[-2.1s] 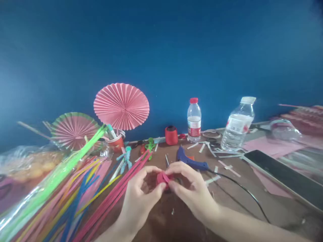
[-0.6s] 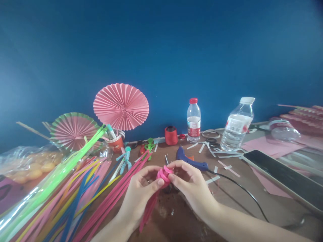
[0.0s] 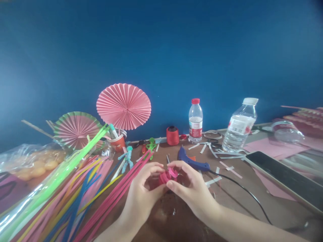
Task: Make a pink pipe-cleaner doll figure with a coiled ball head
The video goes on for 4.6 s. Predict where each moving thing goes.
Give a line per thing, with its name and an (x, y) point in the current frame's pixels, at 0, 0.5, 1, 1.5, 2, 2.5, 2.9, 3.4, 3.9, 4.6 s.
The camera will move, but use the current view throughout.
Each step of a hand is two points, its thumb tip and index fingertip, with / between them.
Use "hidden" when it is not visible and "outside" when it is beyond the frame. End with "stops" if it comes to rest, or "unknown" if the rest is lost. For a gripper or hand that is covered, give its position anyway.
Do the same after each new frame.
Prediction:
left hand: (169, 182)/(165, 173) (166, 184)/(163, 173) (168, 182)/(163, 175) (165, 181)/(166, 174) (167, 179)/(166, 176) (166, 177)/(164, 174) (165, 178)/(164, 179) (165, 180)/(166, 184) (171, 184)/(167, 176) (172, 188)/(168, 177)
right hand: (169, 182)/(169, 168) (168, 180)/(163, 172) (170, 182)/(164, 169) (169, 179)/(166, 166) (169, 180)/(165, 169) (169, 182)/(164, 169) (169, 184)/(163, 171) (170, 193)/(161, 176) (169, 186)/(164, 166) (169, 185)/(167, 176)

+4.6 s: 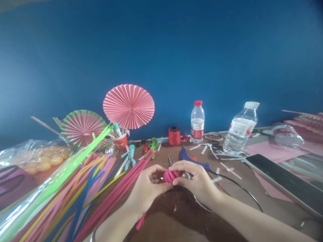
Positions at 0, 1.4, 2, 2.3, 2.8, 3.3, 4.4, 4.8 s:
left hand: (175, 184)/(170, 175) (174, 179)/(173, 172) (169, 174)/(172, 176) (166, 175)/(172, 178) (173, 182)/(172, 172) (175, 183)/(172, 172) (170, 178)/(168, 174) (173, 182)/(169, 174)
right hand: (172, 182)/(170, 173) (175, 175)/(170, 171) (175, 179)/(168, 174) (175, 182)/(168, 176) (176, 176)/(173, 168) (174, 176)/(171, 174) (180, 171)/(173, 171) (177, 175)/(172, 174)

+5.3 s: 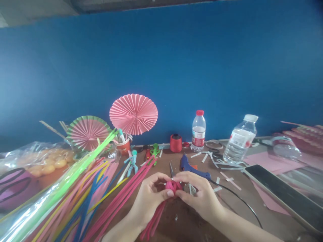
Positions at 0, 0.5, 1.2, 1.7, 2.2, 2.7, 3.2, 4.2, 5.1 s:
pink coiled pipe-cleaner bundle: (172, 188) (168, 180) (159, 152) (160, 153) (151, 157) (152, 156) (152, 155) (155, 159) (155, 158)
left hand: (175, 192)/(171, 183) (168, 183)/(166, 178) (156, 163)/(155, 157) (163, 163)/(160, 154) (160, 160)/(157, 150) (157, 162)/(156, 150) (159, 159)/(157, 148) (162, 165)/(157, 154) (161, 161)/(155, 149)
right hand: (178, 191)/(174, 182) (176, 184)/(174, 177) (170, 142)/(163, 147) (174, 143)/(166, 148) (167, 156)/(159, 165) (164, 161)/(155, 163) (167, 158)/(155, 160) (165, 152)/(168, 160) (162, 149)/(163, 158)

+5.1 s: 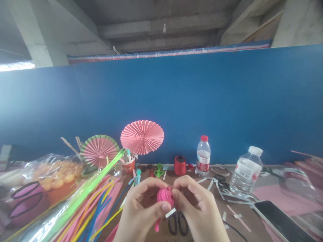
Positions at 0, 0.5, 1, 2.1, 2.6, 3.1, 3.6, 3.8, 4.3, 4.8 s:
pink coiled pipe-cleaner bundle: (165, 198) (166, 188) (165, 190) (174, 188) (172, 191) (172, 191) (168, 192) (172, 191) (175, 194) (174, 192)
left hand: (171, 203)/(165, 187) (168, 191)/(166, 181) (165, 196)/(169, 184) (167, 195)/(177, 191) (168, 194)/(177, 193) (170, 199)/(170, 197) (170, 193)/(170, 187) (161, 193)/(167, 189) (163, 198)/(172, 191) (172, 196)/(179, 192)
right hand: (172, 189)/(172, 196) (177, 192)/(168, 184) (172, 188)/(169, 183) (176, 172)/(169, 189) (172, 178)/(170, 190) (173, 193)/(170, 193) (175, 181)/(174, 194) (175, 175)/(174, 191) (175, 174)/(174, 194) (179, 189)/(175, 195)

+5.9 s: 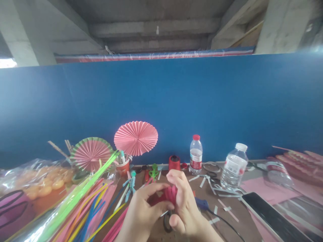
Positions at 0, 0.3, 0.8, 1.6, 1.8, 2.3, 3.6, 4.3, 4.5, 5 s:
pink coiled pipe-cleaner bundle: (170, 194) (170, 193) (164, 185) (163, 190) (164, 191) (162, 188) (159, 184) (163, 187) (163, 186) (159, 185)
left hand: (169, 203)/(172, 191) (172, 201)/(173, 188) (162, 192)/(162, 181) (165, 193)/(161, 194) (166, 191)/(163, 198) (162, 188)/(158, 171) (155, 191)/(159, 185) (156, 192)/(160, 187) (156, 195)/(160, 185) (158, 191)/(160, 174)
right hand: (174, 227)/(170, 178) (186, 216)/(173, 175) (168, 190)/(165, 177) (166, 203)/(161, 182) (169, 204)/(161, 181) (171, 193)/(160, 172) (163, 189)/(157, 176) (164, 193)/(159, 180) (163, 192)/(162, 177) (167, 186)/(158, 172)

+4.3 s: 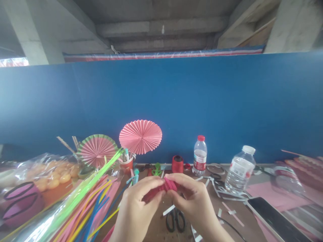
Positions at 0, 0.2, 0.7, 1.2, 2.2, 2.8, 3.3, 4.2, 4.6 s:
pink coiled pipe-cleaner bundle: (168, 186) (169, 185) (165, 183) (167, 187) (165, 192) (163, 188) (163, 188) (165, 189) (163, 191)
left hand: (161, 191)/(165, 186) (161, 193)/(165, 184) (163, 189)/(165, 173) (168, 191)/(169, 183) (165, 184)/(169, 187) (170, 191)/(167, 181) (164, 195)/(167, 183) (157, 193)/(167, 179) (164, 193)/(167, 184)
right hand: (169, 192)/(164, 178) (168, 191)/(167, 175) (173, 185)/(164, 170) (166, 195)/(165, 179) (169, 196)/(159, 179) (172, 191)/(161, 178) (172, 188)/(167, 181) (172, 190)/(169, 191) (174, 193)/(170, 194)

